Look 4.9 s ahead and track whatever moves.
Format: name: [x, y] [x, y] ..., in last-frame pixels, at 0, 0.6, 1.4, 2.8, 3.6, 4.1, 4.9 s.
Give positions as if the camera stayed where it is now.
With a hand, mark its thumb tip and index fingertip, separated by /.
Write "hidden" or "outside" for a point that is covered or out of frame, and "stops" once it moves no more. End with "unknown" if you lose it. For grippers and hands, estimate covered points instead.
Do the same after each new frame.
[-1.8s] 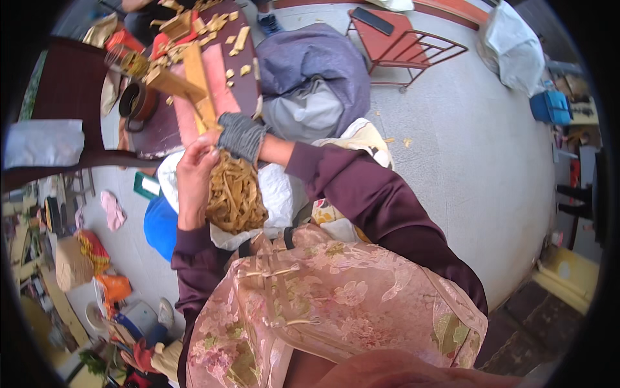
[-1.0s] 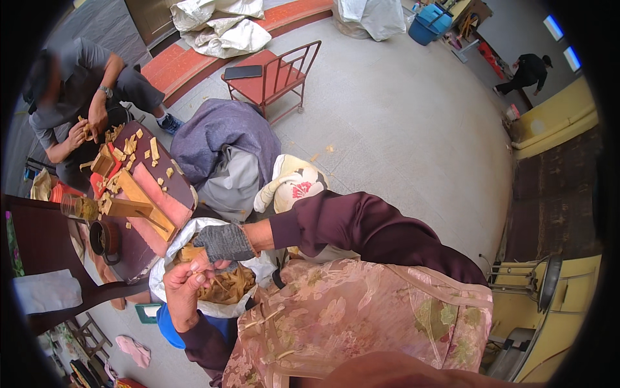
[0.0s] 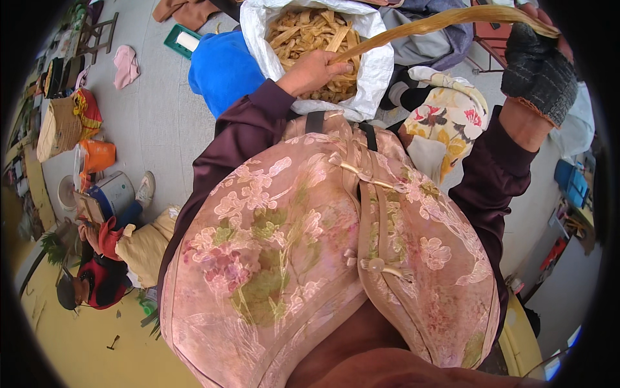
long tan strip: [426, 22] [301, 75] [361, 28] [311, 31] [337, 17] [335, 19] [351, 94]

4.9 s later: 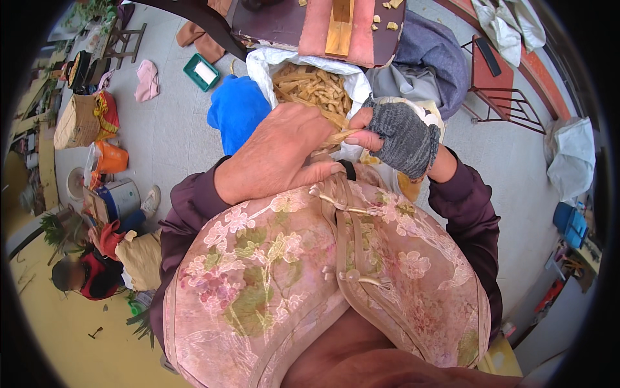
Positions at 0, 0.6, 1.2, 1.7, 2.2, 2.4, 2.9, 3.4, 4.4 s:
long tan strip: [338, 137] [336, 54] [338, 23] [355, 94] [311, 99] [318, 84] [320, 79] [324, 67] [337, 67]
left hand: [324, 156]/[325, 141] [314, 55]/[315, 47] [319, 20]/[319, 22] [319, 36]/[312, 35] [326, 79]/[344, 85] [323, 79]/[342, 81] [306, 72]/[320, 60] [318, 67]/[320, 59] [302, 63]/[304, 55]
right hand: [348, 141]/[351, 136] [352, 65]/[355, 65] [349, 31]/[354, 28] [348, 42]/[355, 36] [318, 99]/[316, 86] [321, 97]/[319, 88] [327, 67]/[322, 77] [328, 78]/[335, 65] [376, 56]/[361, 67]

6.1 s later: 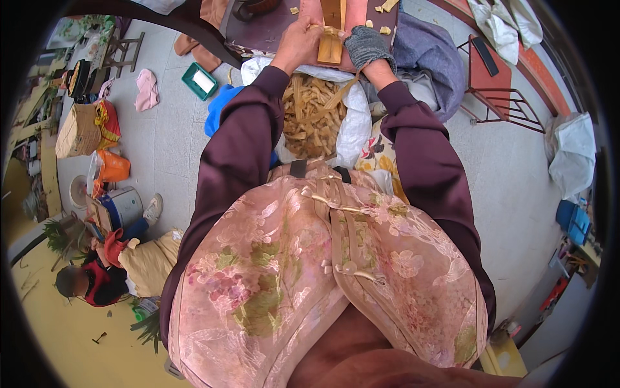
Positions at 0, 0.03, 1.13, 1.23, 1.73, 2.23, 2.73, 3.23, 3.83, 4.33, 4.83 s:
long tan strip: [333, 33] [334, 34] [320, 81] [320, 78] [318, 77] [320, 76] [344, 73] [331, 134] [322, 55] [333, 25] [351, 107]
left hand: [319, 25]/[318, 24] [320, 26]/[318, 25] [327, 92]/[334, 97] [309, 89]/[315, 86] [310, 77]/[320, 69] [309, 70]/[315, 63] [329, 79]/[328, 74] [314, 87]/[320, 75] [316, 54]/[317, 46] [315, 22]/[318, 23] [313, 41]/[308, 40]
right hand: [340, 35]/[349, 32] [339, 36]/[348, 33] [320, 85]/[321, 75] [322, 77]/[325, 75] [319, 89]/[322, 82] [327, 79]/[323, 86] [370, 46]/[359, 58] [324, 82]/[334, 85] [320, 66]/[333, 67] [344, 31]/[349, 31] [348, 44]/[358, 40]

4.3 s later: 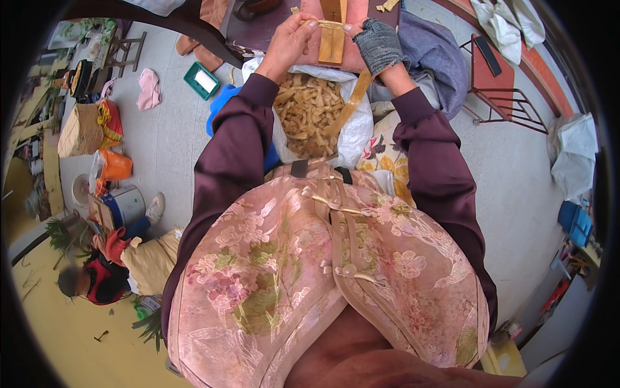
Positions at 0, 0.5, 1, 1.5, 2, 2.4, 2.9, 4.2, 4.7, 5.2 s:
long tan strip: [334, 25] [353, 107] [301, 100] [297, 134] [319, 92] [312, 89] [339, 93] [312, 82] [312, 83] [326, 91]
left hand: [316, 22]/[319, 23] [314, 41]/[310, 40] [320, 73]/[334, 83] [316, 88]/[331, 92] [303, 88]/[311, 78] [301, 84]/[309, 85] [309, 91]/[319, 85] [310, 85]/[317, 77] [304, 81]/[304, 75] [319, 86]/[317, 78]
right hand: [346, 30]/[351, 30] [349, 44]/[360, 40] [313, 106]/[313, 97] [309, 136]/[305, 128] [327, 80]/[322, 89] [334, 85]/[331, 73] [307, 127]/[299, 116] [313, 95]/[321, 79] [315, 92]/[318, 87] [325, 84]/[319, 85]

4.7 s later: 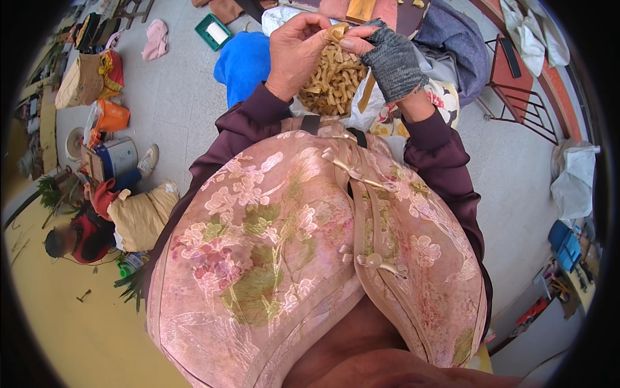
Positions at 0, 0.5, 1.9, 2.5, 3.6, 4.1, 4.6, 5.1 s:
long tan strip: [339, 34] [355, 45] [353, 143] [354, 73] [348, 61] [341, 49] [345, 49] [360, 36]
left hand: [330, 31]/[332, 25] [349, 38]/[347, 28] [313, 150]/[309, 138] [330, 24]/[354, 30] [350, 70]/[361, 71] [340, 46]/[347, 33] [338, 36]/[340, 27] [327, 33]/[330, 30]
right hand: [343, 43]/[345, 40] [356, 36]/[347, 38] [370, 155]/[376, 138] [342, 47]/[332, 62] [353, 58]/[352, 41] [345, 56]/[346, 53] [348, 62]/[345, 56] [413, 31]/[388, 41]

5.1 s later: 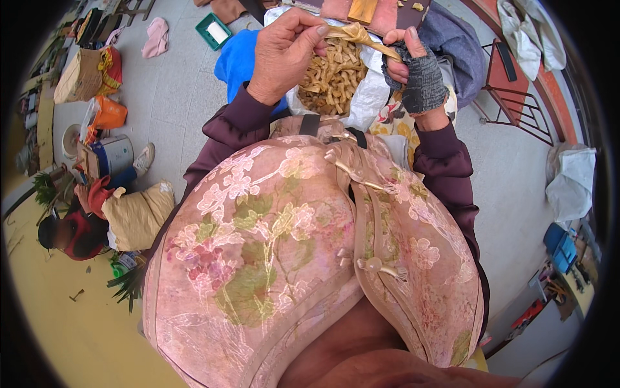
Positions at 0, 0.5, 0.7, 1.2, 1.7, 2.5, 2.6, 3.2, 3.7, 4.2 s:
long tan strip: [356, 35] [351, 63] [338, 59] [359, 13] outside [372, 4] [371, 3] [361, 0] [353, 9] [439, 32]
short knotted tan piece: hidden hidden hidden hidden hidden [335, 8] [341, 12] outside [334, 1] [318, 30]
left hand: [325, 32]/[327, 29] [337, 69]/[347, 59] [327, 51]/[333, 46] [349, 8]/[357, 5] outside [358, 9]/[356, 17] [364, 15]/[370, 22] outside [343, 3]/[336, 0] [324, 7]/[335, 5]
right hand: [408, 31]/[384, 40] [349, 66]/[360, 68] [338, 66]/[348, 68] [375, 21]/[390, 32] outside/[384, 2] [375, 2]/[370, 5] [374, 1]/[371, 3] [374, 1]/[375, 3] [373, 5]/[381, 11] [443, 38]/[441, 35]

